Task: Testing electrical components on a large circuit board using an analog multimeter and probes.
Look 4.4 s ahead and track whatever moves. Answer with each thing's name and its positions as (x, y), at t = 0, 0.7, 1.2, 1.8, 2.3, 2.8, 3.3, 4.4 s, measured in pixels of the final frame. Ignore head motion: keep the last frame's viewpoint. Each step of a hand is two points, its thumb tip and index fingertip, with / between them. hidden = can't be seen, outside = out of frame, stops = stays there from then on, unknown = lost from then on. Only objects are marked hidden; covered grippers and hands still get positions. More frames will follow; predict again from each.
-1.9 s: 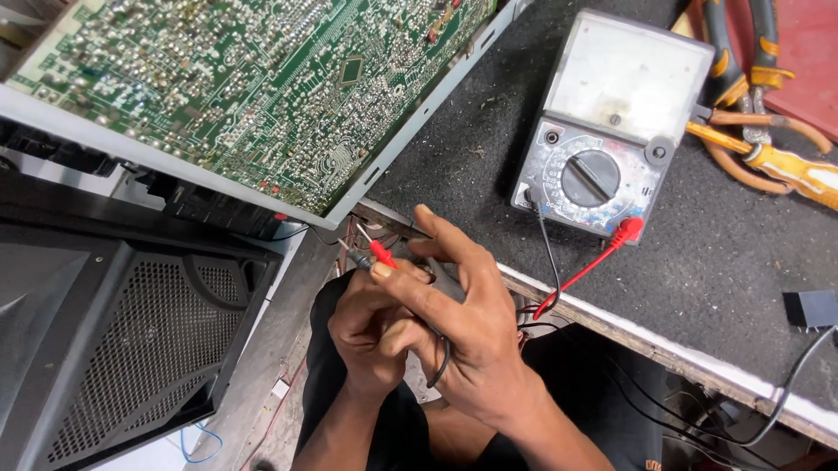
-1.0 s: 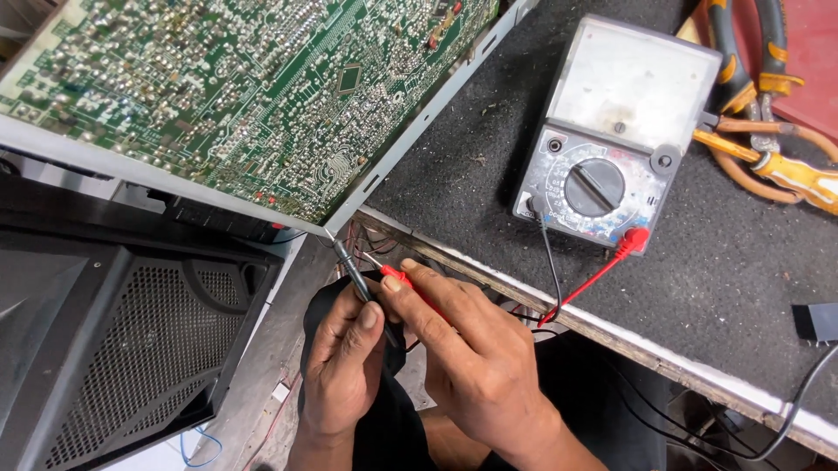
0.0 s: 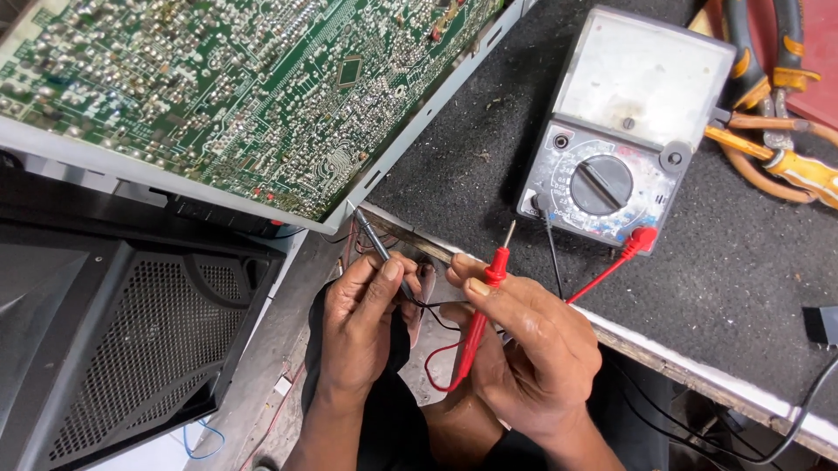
red multimeter probe: (482, 309) (485, 294) (481, 284) (463, 175) (437, 205) (435, 200) (443, 183) (435, 186)
black multimeter probe: (380, 249) (380, 243) (383, 242) (380, 237) stops
left hand: (394, 266)/(411, 273) (400, 258)/(417, 269) (404, 257)/(416, 273) (407, 257)/(397, 268) (402, 254)/(401, 248) (400, 257)/(398, 246) (402, 259)/(402, 240) (402, 259)/(404, 249)
right hand: (462, 311)/(467, 290) (466, 287)/(460, 258) (459, 277)/(456, 246) (446, 175)/(451, 151) (420, 200)/(409, 175) (422, 188)/(405, 175) (433, 178)/(420, 150) (423, 184)/(405, 156)

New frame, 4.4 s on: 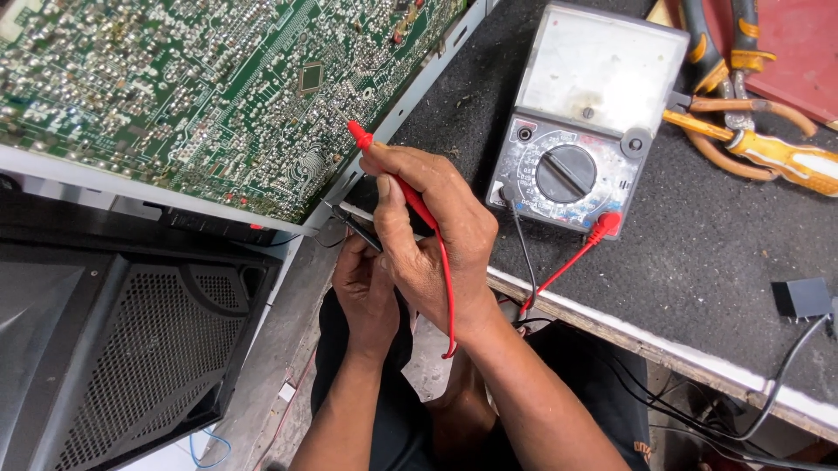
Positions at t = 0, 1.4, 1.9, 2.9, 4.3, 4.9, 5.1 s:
left hand: (385, 257)/(388, 248) (383, 258)/(386, 245) (383, 256)/(387, 248) (384, 255)/(386, 245) (384, 251)/(385, 257) (384, 251)/(382, 263) (384, 251)/(382, 265)

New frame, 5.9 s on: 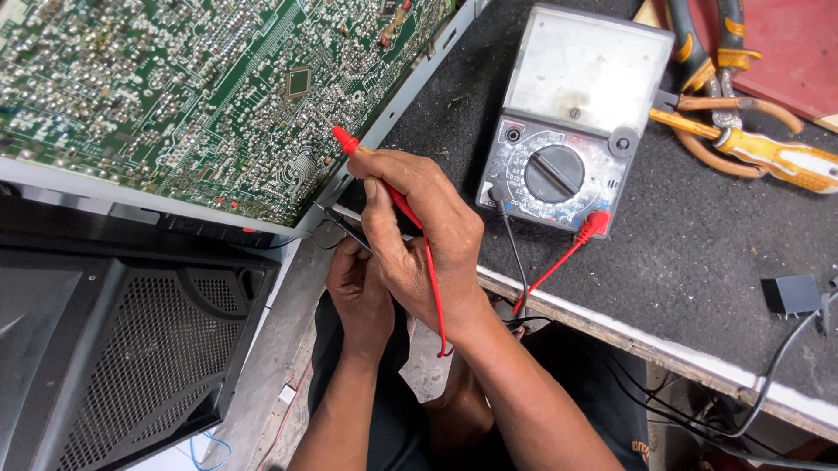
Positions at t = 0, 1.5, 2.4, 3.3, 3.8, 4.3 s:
red multimeter probe: (386, 186) (392, 179) (395, 176) stops
left hand: (379, 252)/(376, 266) (377, 255)/(376, 265) (377, 256)/(376, 265) (377, 259)/(381, 240) stops
right hand: (373, 185)/(360, 163) (378, 177)/(365, 154) (383, 172)/(369, 150) (384, 169)/(370, 142) stops

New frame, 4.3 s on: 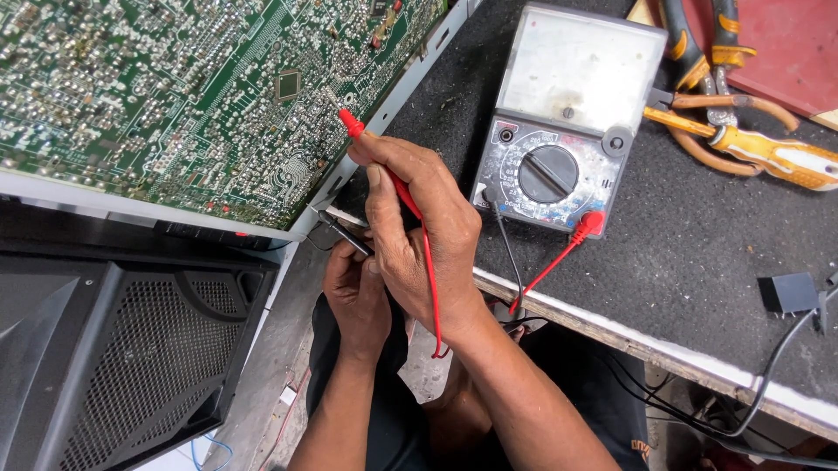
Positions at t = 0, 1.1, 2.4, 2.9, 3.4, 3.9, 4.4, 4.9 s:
left hand: (373, 260)/(376, 245) (372, 261)/(376, 247) (380, 259)/(370, 234) (376, 261)/(371, 238) (376, 259)/(368, 229) (375, 256)/(376, 243) (375, 256)/(379, 248) (374, 256)/(376, 257)

